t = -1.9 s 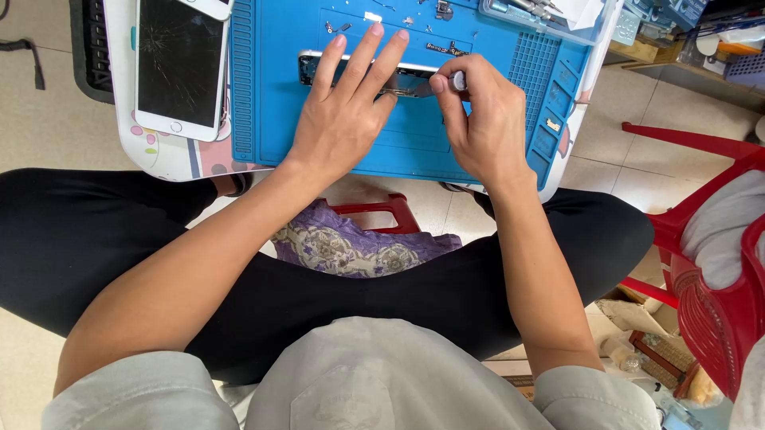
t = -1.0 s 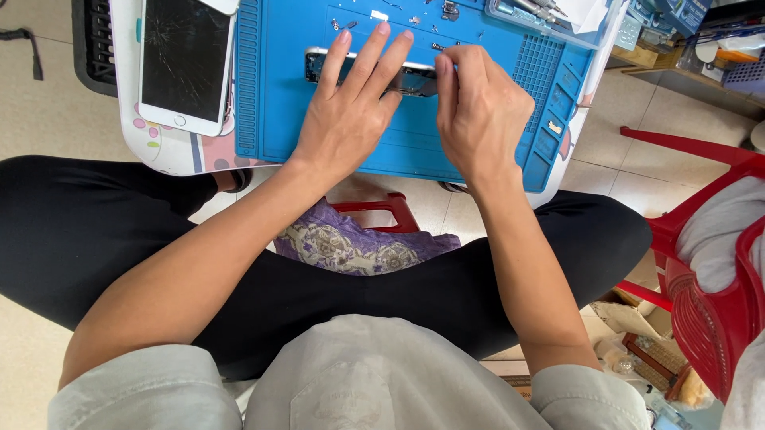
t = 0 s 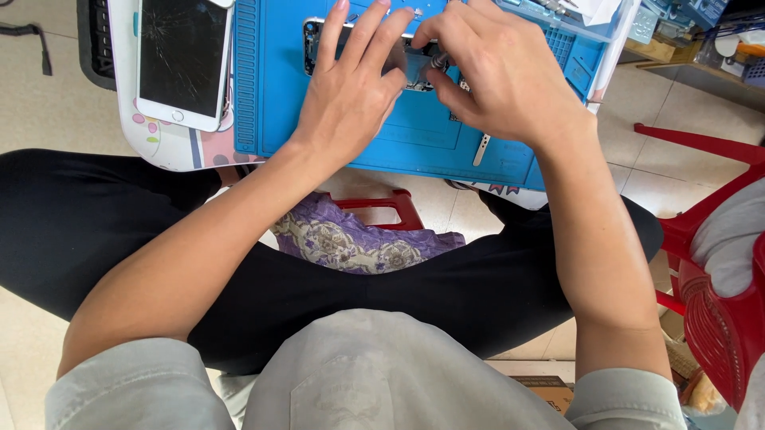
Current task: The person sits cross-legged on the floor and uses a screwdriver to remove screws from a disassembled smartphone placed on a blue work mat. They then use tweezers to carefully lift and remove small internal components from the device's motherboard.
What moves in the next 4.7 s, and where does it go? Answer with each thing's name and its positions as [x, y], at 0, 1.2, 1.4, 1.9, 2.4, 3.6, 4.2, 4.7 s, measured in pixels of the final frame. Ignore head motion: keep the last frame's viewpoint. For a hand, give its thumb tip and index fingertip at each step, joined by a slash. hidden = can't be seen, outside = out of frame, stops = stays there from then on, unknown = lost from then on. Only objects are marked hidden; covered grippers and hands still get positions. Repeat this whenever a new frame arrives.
opened smartphone housing: [375, 56] [373, 51] [373, 50] [373, 53] [372, 56] [376, 54] [376, 58] [378, 73]
gray precision screwdriver: [435, 60] [425, 39] [424, 38] [417, 39] [430, 37] outside [591, 2] [585, 7]
left hand: [399, 70]/[393, 75] [391, 59]/[384, 84] [390, 59]/[386, 82] [386, 60]/[385, 78] [386, 60]/[385, 85] [391, 62]/[397, 74] [388, 68]/[380, 80] [385, 80]/[379, 90]
right hand: [434, 63]/[429, 45] [430, 24]/[418, 21] [424, 23]/[420, 28] [417, 29]/[420, 27] [432, 27]/[426, 23] outside [588, 2]/outside [414, 127]/[409, 101]

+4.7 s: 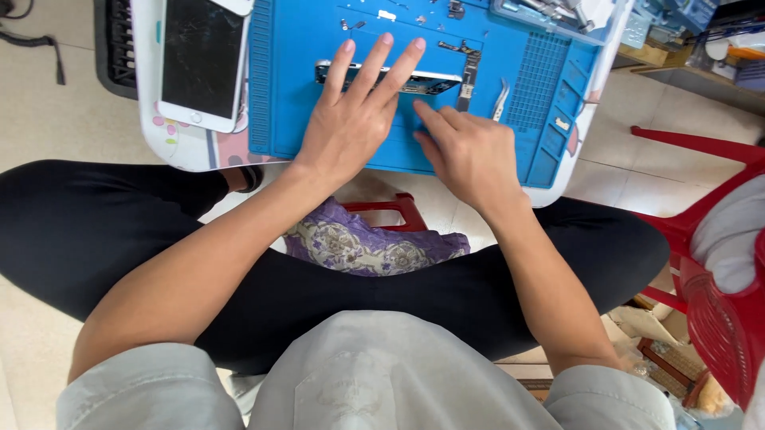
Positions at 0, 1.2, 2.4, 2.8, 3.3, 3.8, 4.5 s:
curved metal tweezers: [501, 103] [501, 103] [499, 136] [524, 105] [545, 23] outside outside
left hand: [394, 85]/[388, 95] [400, 88]/[394, 93] [399, 91]/[395, 97] [401, 88]/[392, 106] [402, 91]/[400, 99] [413, 107]/[406, 104] [414, 106]/[409, 104]
right hand: [421, 129]/[417, 105] [419, 131]/[410, 92] [506, 123]/[493, 125] [514, 103]/[521, 98] [516, 24]/[523, 14] outside outside

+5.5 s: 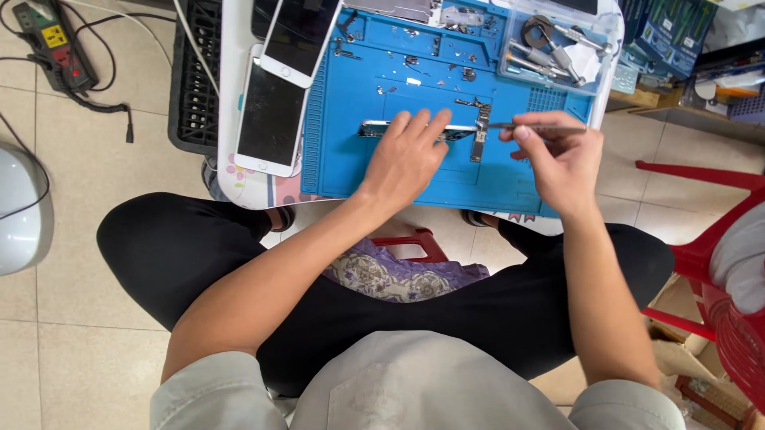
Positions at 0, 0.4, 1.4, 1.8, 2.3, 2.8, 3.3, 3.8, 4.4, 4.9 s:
curved metal tweezers: [532, 128] [504, 156] [527, 167] [500, 174] [495, 174] [495, 175] [497, 172] [471, 161] [467, 159] [487, 163]
left hand: [436, 144]/[433, 151] [446, 152]/[448, 146] [449, 132]/[454, 140] [450, 131]/[456, 136] [449, 129]/[457, 135] [448, 130]/[455, 138] [449, 149]/[453, 126] [407, 123]/[422, 120] [399, 115]/[415, 129] [403, 114]/[416, 127]
right hand: [517, 127]/[514, 119] [491, 159]/[488, 152] [504, 158]/[509, 157] [484, 157]/[476, 155] [480, 160]/[470, 157] [478, 161]/[469, 157] [477, 161]/[476, 158] [455, 155]/[451, 152] [451, 155]/[447, 152] [466, 157]/[464, 156]

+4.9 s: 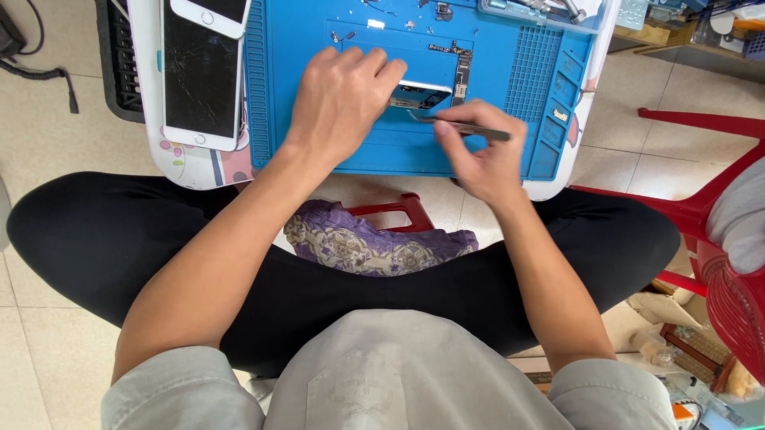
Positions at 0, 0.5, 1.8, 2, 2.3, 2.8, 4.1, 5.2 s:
opened smartphone housing: [387, 93] [395, 92] [400, 81] [401, 80] [403, 81] stops
gray precision screwdriver: [569, 7] [569, 7] [569, 7] outside outside [450, 86] [452, 70] [454, 73]
curved metal tweezers: [463, 127] [545, 117] [531, 109] stops
left hand: [363, 69]/[379, 84] [364, 73]/[387, 87] [392, 70]/[407, 58] [393, 82]/[406, 61] [398, 85]/[411, 59] [402, 88]/[410, 63] [406, 90]/[403, 63] [404, 90]/[401, 68]
right hand: [438, 120]/[436, 119] [529, 116]/[536, 92] outside/[584, 2] outside [589, 3]/outside [439, 102]/[435, 99] [442, 76]/[449, 78] [444, 75]/[448, 77]

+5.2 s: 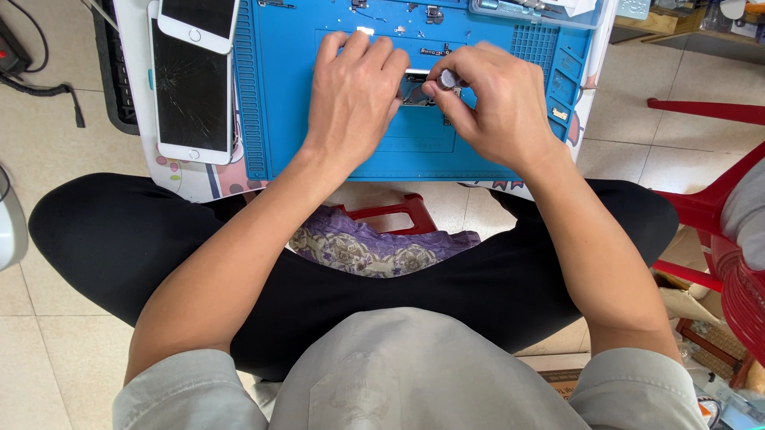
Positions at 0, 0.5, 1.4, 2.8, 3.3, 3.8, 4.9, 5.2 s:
opened smartphone housing: [399, 87] [400, 84] [394, 78] [390, 72] [394, 79] [393, 91] stops
gray precision screwdriver: [436, 84] [418, 72] [410, 67] [437, 125] [432, 114] [449, 96] [442, 94] [438, 94]
left hand: [397, 95]/[392, 74] [393, 83]/[387, 63] [396, 96]/[377, 54] [387, 85]/[392, 36] [386, 79]/[384, 53] [363, 70]/[376, 89] stops
right hand: [434, 80]/[438, 82] [413, 61]/[418, 62] [407, 50]/[402, 46] [426, 123]/[417, 101] [420, 115]/[414, 109] [444, 86]/[450, 94] [436, 88]/[437, 90] [430, 86]/[434, 92]

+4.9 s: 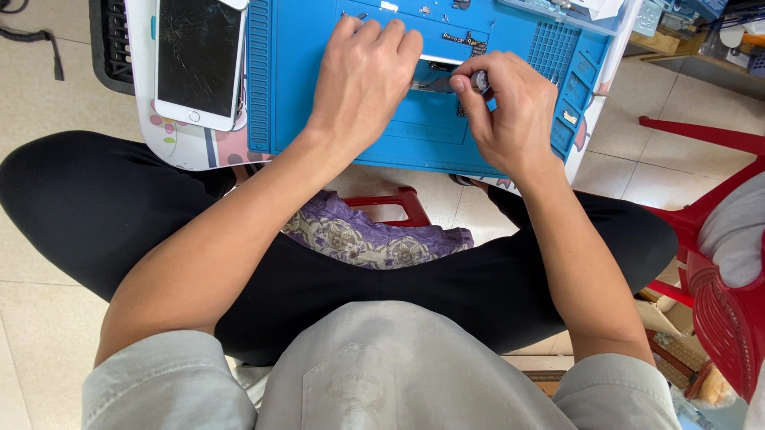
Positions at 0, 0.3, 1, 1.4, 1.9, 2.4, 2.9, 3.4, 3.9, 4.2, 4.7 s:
gray precision screwdriver: [464, 82] [460, 82] [457, 79] [436, 67] [437, 67] [441, 79] [442, 81] [437, 76] [440, 67] [445, 63] [432, 62]
left hand: [386, 42]/[397, 62] [386, 44]/[397, 63] [395, 52]/[398, 62] [396, 54]/[398, 64] [394, 56]/[399, 63] [406, 64]/[398, 60] [408, 65]/[400, 57] [411, 69]/[399, 57] [412, 72]/[398, 52] [410, 72]/[398, 51] [406, 68]/[397, 46]
right hand: [460, 74]/[460, 77] [455, 72]/[458, 79] [454, 71]/[458, 73] [437, 60]/[437, 61] [450, 71]/[447, 59] [461, 76]/[448, 72] [454, 66]/[448, 74] [446, 53]/[446, 65] [410, 74]/[450, 61] [421, 60]/[445, 58] [431, 44]/[439, 47]

